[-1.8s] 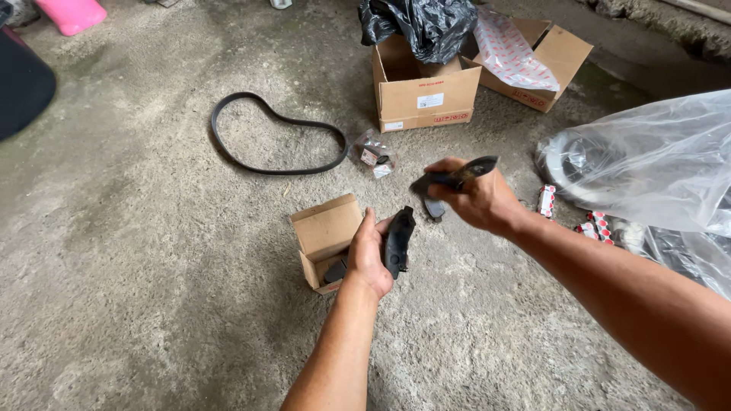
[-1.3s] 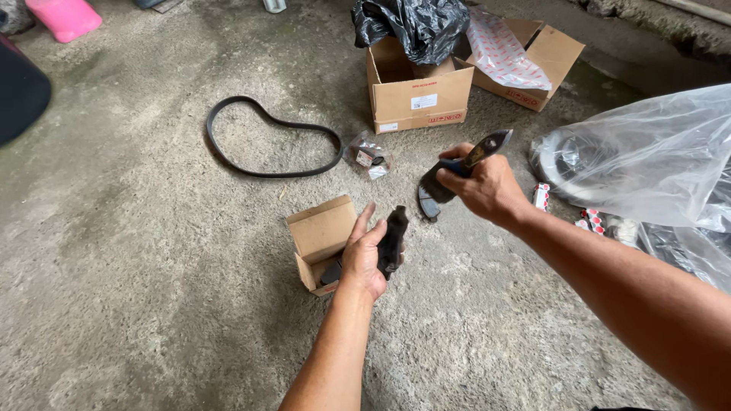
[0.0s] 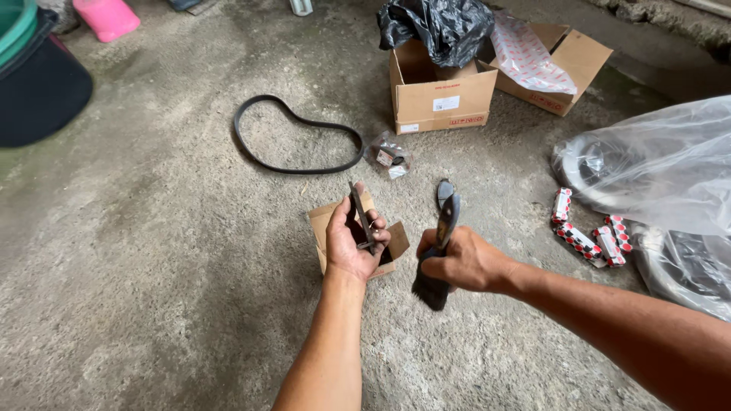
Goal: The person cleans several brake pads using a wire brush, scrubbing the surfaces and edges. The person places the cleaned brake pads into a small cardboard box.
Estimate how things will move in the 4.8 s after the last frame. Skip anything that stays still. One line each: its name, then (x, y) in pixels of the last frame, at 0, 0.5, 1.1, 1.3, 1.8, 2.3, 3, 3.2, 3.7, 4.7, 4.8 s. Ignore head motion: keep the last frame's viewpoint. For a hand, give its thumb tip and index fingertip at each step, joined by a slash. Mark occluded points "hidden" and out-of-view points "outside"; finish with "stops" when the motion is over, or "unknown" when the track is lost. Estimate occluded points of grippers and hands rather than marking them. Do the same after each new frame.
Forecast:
dark gray brake pad: (362, 217) (368, 223) (370, 228) (377, 248) (372, 244) (373, 233) (396, 241) (398, 251) (414, 244) (436, 282) (441, 280)
dark-handled brush with blue band: (441, 245) (437, 241) (423, 253) (418, 245) (422, 251) (436, 235) (439, 201) (440, 218) (473, 177) (476, 226) (483, 239)
left hand: (344, 201)/(359, 188) (360, 202)/(375, 190) (363, 215)/(376, 210) (372, 222)/(394, 222) (359, 217)/(378, 218) (354, 211)/(367, 206) (392, 215)/(395, 200) (395, 220)/(399, 206) (425, 237)/(417, 210) (448, 274)/(450, 257) (448, 274)/(452, 256)
right hand: (430, 270)/(426, 270) (424, 253)/(418, 243) (399, 257)/(390, 230) (409, 251)/(400, 233) (410, 258)/(403, 235) (423, 237)/(427, 224) (424, 207)/(428, 196) (427, 211)/(425, 204) (451, 180)/(448, 163) (471, 243)/(458, 229) (483, 252)/(473, 245)

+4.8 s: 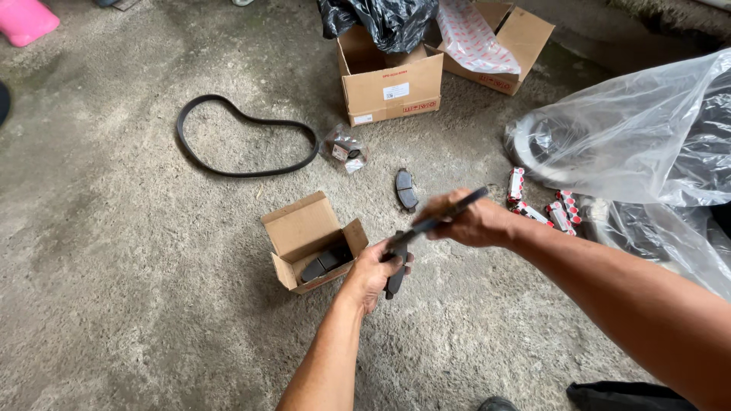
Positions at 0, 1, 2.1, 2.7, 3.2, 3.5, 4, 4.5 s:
dark gray brake pad: (396, 267) (433, 271) (421, 255) (414, 242) (410, 236) (408, 239) (402, 234) (394, 238)
dark-handled brush with blue band: (432, 223) (495, 227) (477, 215) (465, 194) (454, 189) (459, 194) (459, 176) (433, 181)
left hand: (402, 260)/(406, 242) (440, 281)/(438, 271) (429, 258)/(429, 244) (419, 242)/(415, 225) (417, 239)/(411, 220) (415, 235)/(411, 216) (397, 215)/(407, 211) (383, 215)/(390, 207)
right hand: (432, 236)/(423, 230) (489, 244)/(477, 233) (462, 225)/(463, 223) (452, 203)/(454, 205) (442, 193)/(444, 195) (447, 203)/(449, 203) (453, 164)/(444, 171) (422, 183)/(415, 172)

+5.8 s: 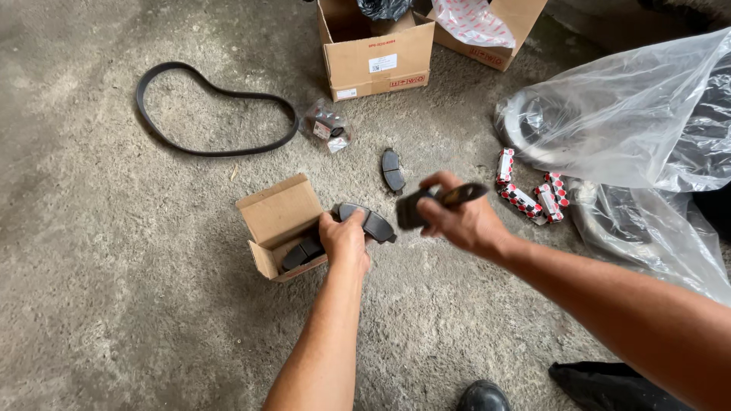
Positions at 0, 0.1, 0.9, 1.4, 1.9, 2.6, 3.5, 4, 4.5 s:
dark gray brake pad: (367, 223) (377, 231) (379, 231) (366, 181) (400, 219) (374, 214) (360, 202) (373, 189) (376, 199)
dark-handled brush with blue band: (436, 201) (443, 191) (418, 205) (430, 193) (467, 202) (398, 249) (394, 217) (393, 250) (433, 246)
left hand: (360, 212)/(346, 209) (369, 222)/(359, 214) (375, 223)/(367, 219) (378, 184)/(368, 179) (394, 210)/(400, 211) (367, 208)/(374, 208) (362, 203)/(366, 201) (361, 181)/(369, 180) (360, 190)/(369, 189)
right hand: (426, 205)/(424, 193) (431, 189)/(429, 171) (410, 210)/(403, 198) (423, 194)/(410, 182) (452, 216)/(449, 193) (384, 237)/(389, 220) (377, 214)/(384, 200) (379, 242)/(385, 235) (419, 232)/(423, 224)

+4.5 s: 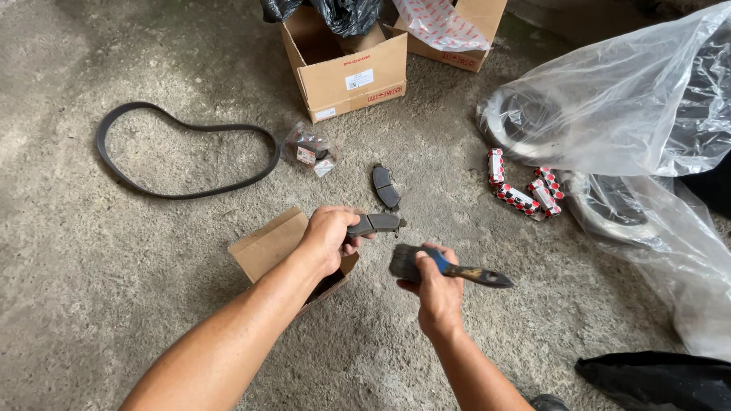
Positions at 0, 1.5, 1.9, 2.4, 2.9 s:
dark gray brake pad: (372, 224) (376, 239) (373, 240) (379, 244) (378, 236)
dark-handled brush with blue band: (441, 266) (426, 248) (432, 253) (401, 268) (423, 260)
left hand: (353, 217)/(363, 213) (375, 244)/(373, 234) (375, 244)/(376, 233) (368, 243)/(369, 233) (376, 238)/(379, 227)
right hand: (424, 254)/(426, 244) (402, 244)/(409, 220) (403, 249)/(406, 229) (379, 284)/(377, 274) (402, 256)/(403, 235)

